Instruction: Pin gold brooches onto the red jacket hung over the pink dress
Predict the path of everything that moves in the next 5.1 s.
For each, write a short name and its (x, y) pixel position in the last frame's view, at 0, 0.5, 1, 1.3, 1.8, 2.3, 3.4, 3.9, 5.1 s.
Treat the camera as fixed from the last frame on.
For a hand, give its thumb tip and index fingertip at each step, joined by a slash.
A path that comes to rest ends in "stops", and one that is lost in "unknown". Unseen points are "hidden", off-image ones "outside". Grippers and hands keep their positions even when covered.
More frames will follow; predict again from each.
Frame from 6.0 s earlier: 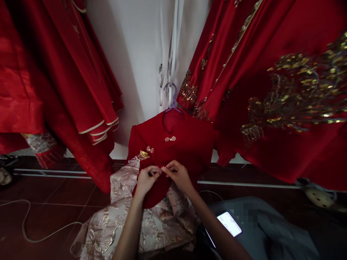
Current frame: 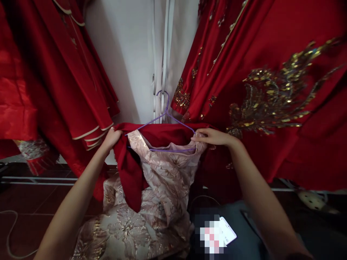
red jacket with gold clasps: (130, 162) (126, 168) (122, 173) (122, 173) (122, 173) (122, 173) (122, 173) (123, 175) (128, 159)
right hand: (192, 140)/(195, 141) (199, 134)/(196, 135) (203, 132)/(201, 130) (202, 152)/(201, 152) (217, 137)/(217, 136) (205, 127)/(203, 125) (196, 125)/(194, 126) (194, 126)/(194, 128) (165, 140)/(160, 140)

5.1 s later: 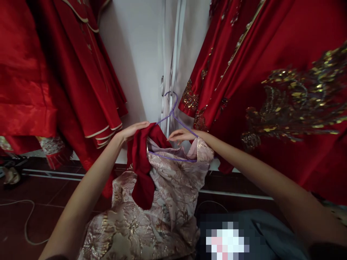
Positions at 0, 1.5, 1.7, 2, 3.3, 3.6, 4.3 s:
red jacket with gold clasps: (142, 159) (165, 135) (170, 135) (173, 138) (172, 145) stops
left hand: (150, 125)/(153, 127) (150, 131)/(149, 135) (152, 132)/(151, 137) (153, 134)/(152, 138) (168, 151)/(167, 149) (170, 154)/(172, 151) (172, 151)/(172, 152)
right hand: (172, 141)/(168, 141) (216, 135)/(220, 131) (206, 135)/(205, 136) (183, 140)/(180, 141) (175, 152)/(175, 147) (176, 150)/(173, 145) (175, 150)/(174, 140)

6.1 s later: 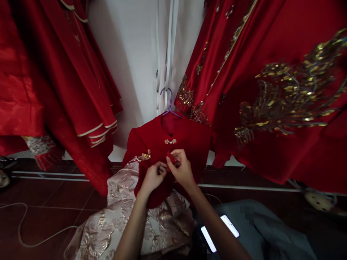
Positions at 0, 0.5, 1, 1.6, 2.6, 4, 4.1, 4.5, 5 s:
left hand: (165, 171)/(167, 167) (152, 159)/(150, 153) (153, 157)/(150, 151) (152, 157)/(150, 151) (152, 157)/(151, 152) (162, 176)/(165, 174) (162, 175)/(164, 173) (160, 173)/(160, 171) (160, 174)/(161, 171)
right hand: (168, 159)/(171, 156) (155, 157)/(157, 151) (156, 155)/(157, 150) (155, 155)/(156, 150) (156, 153)/(154, 149) (172, 172)/(174, 172) (171, 169)/(173, 169) (163, 168)/(166, 170) (164, 170)/(166, 171)

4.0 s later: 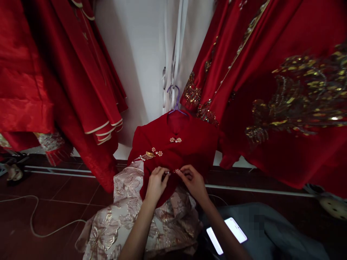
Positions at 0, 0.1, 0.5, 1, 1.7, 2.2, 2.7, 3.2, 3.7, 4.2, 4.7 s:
left hand: (168, 176)/(171, 174) (168, 175)/(170, 173) (166, 173)/(166, 171) (166, 175)/(166, 171) (154, 171)/(153, 167) (166, 177)/(168, 174) (168, 177)/(169, 174) (168, 175)/(166, 174) (168, 175)/(165, 173) (154, 153)/(155, 153) (156, 153)/(156, 153)
right hand: (179, 173)/(180, 173) (178, 170)/(180, 170) (169, 168)/(172, 170) (170, 170)/(172, 171) (184, 166)/(183, 164) (176, 171)/(175, 168) (172, 174)/(172, 171) (172, 175)/(171, 172) (172, 173)/(171, 171) (175, 175)/(172, 173) (173, 177)/(171, 175)

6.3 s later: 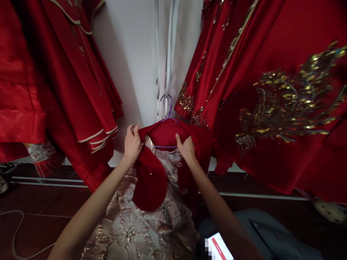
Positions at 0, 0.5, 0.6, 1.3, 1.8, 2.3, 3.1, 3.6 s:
red jacket with gold clasps: (163, 148) (135, 174) (132, 178) (129, 181) stops
pink brocade dress: (157, 220) (166, 204) (166, 203) (167, 202) (163, 201) (165, 208) stops
left hand: (138, 140)/(139, 126) (128, 151)/(128, 151) (125, 162)/(125, 162) (143, 135)/(144, 137) (133, 144)/(134, 151) (169, 155)/(169, 157) (171, 162)/(172, 164) (173, 161)/(173, 162)
right hand: (174, 135)/(185, 133) (199, 141)/(200, 146) (200, 141)/(200, 144) (203, 139)/(198, 138) (226, 147)/(224, 145) (208, 156)/(203, 156) (232, 142)/(228, 141) (219, 133)/(215, 132)

